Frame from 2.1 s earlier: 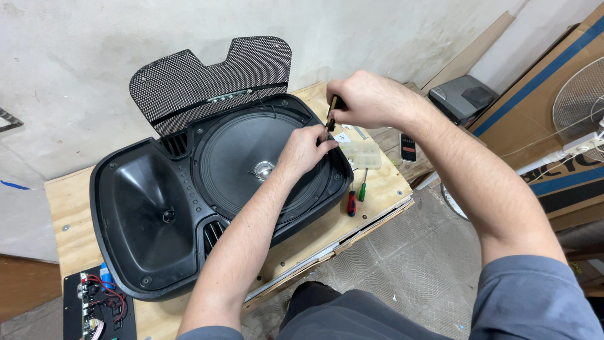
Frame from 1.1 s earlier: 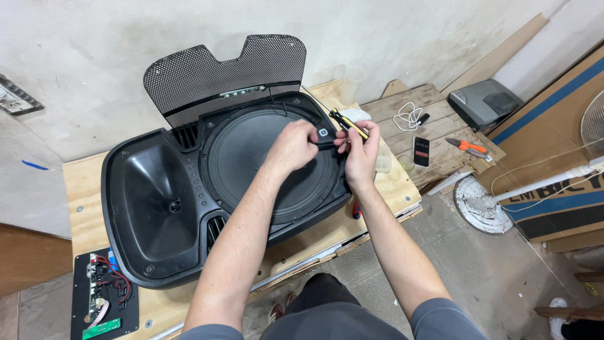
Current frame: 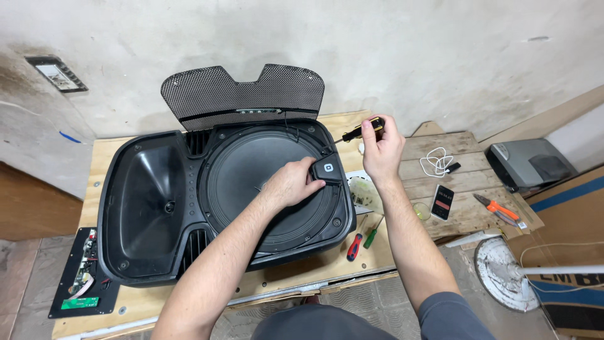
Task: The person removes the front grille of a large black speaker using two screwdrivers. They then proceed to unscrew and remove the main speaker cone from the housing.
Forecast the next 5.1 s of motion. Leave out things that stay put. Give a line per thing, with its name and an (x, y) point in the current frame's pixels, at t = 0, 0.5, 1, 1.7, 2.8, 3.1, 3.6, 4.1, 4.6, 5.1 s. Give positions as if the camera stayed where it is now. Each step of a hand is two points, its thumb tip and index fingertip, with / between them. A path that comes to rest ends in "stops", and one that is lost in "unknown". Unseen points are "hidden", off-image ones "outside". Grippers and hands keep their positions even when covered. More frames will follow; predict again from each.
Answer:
black and yellow screwdriver: (357, 132) (349, 130) (342, 132) (341, 131) (328, 114) (332, 128) (332, 121) (324, 125) (333, 117) (329, 121)
right hand: (370, 119)/(370, 119) (353, 115)/(356, 116) (342, 117)/(348, 121) (342, 118)/(349, 119) (319, 101)/(324, 99) (338, 103)/(331, 108) (332, 94)/(329, 100) (326, 101)/(322, 110) (334, 89)/(330, 89) (338, 92)/(328, 101)

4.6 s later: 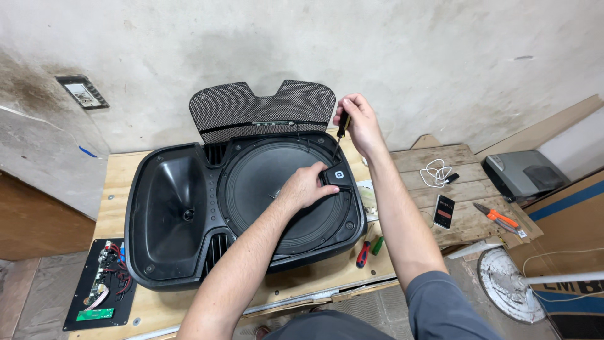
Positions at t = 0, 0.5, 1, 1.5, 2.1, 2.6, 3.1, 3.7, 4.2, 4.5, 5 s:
black and yellow screwdriver: (343, 127) (339, 130) (335, 131) (350, 138) (341, 119) (335, 135) (344, 133) (343, 134) (343, 132) (344, 131) (351, 135)
left hand: (338, 189)/(326, 169) (339, 191)/(327, 172) (338, 191)/(326, 171) (339, 191)/(327, 172) (339, 190)/(326, 171) (337, 190)/(326, 171) (337, 191)/(326, 172) (339, 191)/(327, 171) (339, 150)/(338, 140) (342, 147)/(344, 144) (345, 150)/(344, 146)
right hand: (344, 101)/(339, 101) (347, 104)/(338, 112) (332, 107)/(324, 109) (361, 108)/(363, 105) (329, 111)/(327, 98) (330, 105)/(328, 116) (360, 105)/(352, 108) (352, 104)/(345, 109) (342, 101)/(345, 115) (333, 120)/(353, 116) (336, 119)/(361, 118)

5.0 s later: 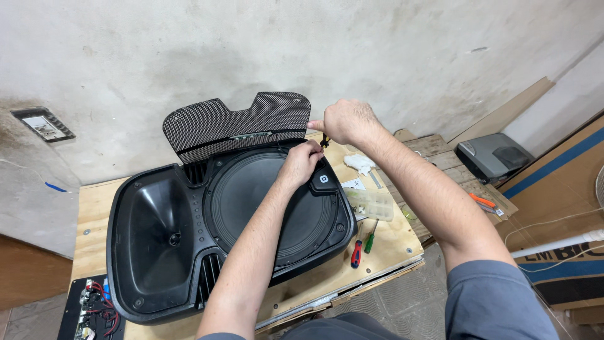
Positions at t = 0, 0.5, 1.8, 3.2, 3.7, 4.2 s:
right hand: (309, 125)/(333, 122) (320, 141)/(325, 130) (319, 127)/(329, 123) (319, 135)/(325, 132) (321, 126)/(327, 124) (313, 128)/(331, 122)

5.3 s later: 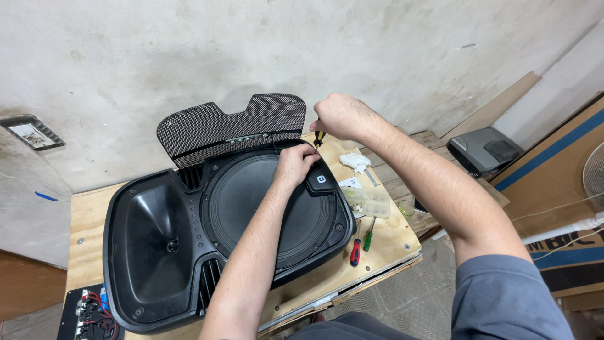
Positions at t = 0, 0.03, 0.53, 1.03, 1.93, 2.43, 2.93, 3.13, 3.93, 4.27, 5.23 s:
black and yellow screwdriver: (319, 136) (318, 137) (318, 136) (320, 136) (318, 138) (336, 134) (343, 142) (334, 147) (221, 138) (188, 143) (181, 155)
left hand: (318, 157)/(317, 153) (318, 158)/(317, 153) (320, 159)/(317, 153) (320, 158)/(319, 153) (320, 157)/(315, 151) (315, 169)/(312, 159) (300, 170)/(302, 165) (294, 182)/(295, 176) (184, 157)/(187, 160) (171, 141)/(178, 132) (172, 150)/(175, 138)
right hand: (312, 130)/(324, 120) (314, 132)/(323, 122) (313, 130)/(320, 123) (318, 128)/(323, 125) (315, 136)/(318, 127) (339, 136)/(338, 128) (355, 142)/(349, 131) (346, 149)/(340, 139) (212, 137)/(218, 132) (179, 150)/(191, 139) (193, 188)/(193, 185)

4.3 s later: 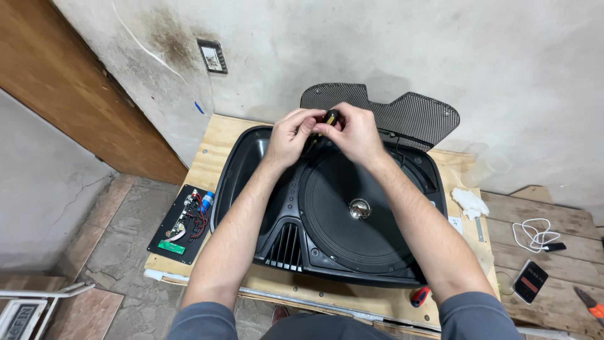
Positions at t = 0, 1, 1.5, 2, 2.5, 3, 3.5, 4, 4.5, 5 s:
black and yellow screwdriver: (327, 121) (316, 130) (319, 135) (319, 136) (316, 135) (313, 136) (319, 142) (319, 143) (320, 138) (322, 133)
left hand: (314, 114)/(323, 108) (312, 122)/(318, 112) (315, 124)/(324, 117) (321, 118)/(328, 116) (332, 115)/(321, 132) (317, 107)/(324, 122) (341, 123)/(337, 137) (331, 115)/(331, 131) (317, 104)/(323, 128) (336, 126)/(345, 114)
right hand: (316, 124)/(329, 118) (308, 160)/(309, 158) (310, 162)/(314, 162) (313, 163)/(313, 163) (322, 167)/(325, 151) (320, 166)/(323, 149) (305, 170)/(307, 166) (306, 167)/(306, 161) stops

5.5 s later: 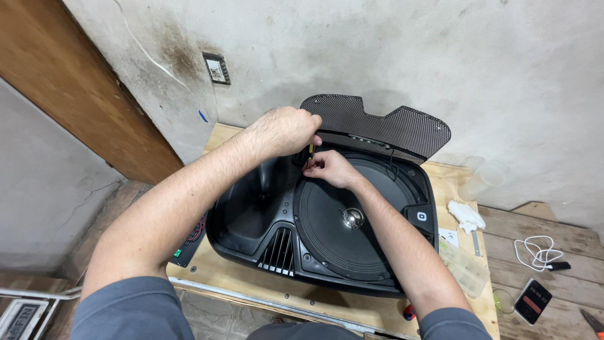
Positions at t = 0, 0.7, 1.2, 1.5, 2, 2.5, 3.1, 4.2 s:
left hand: (320, 144)/(310, 132) (312, 142)/(317, 132) (323, 135)/(303, 131) (316, 139)/(315, 130) (318, 126)/(308, 124) (314, 145)/(303, 134) (322, 152)/(325, 145) (329, 132)/(308, 130)

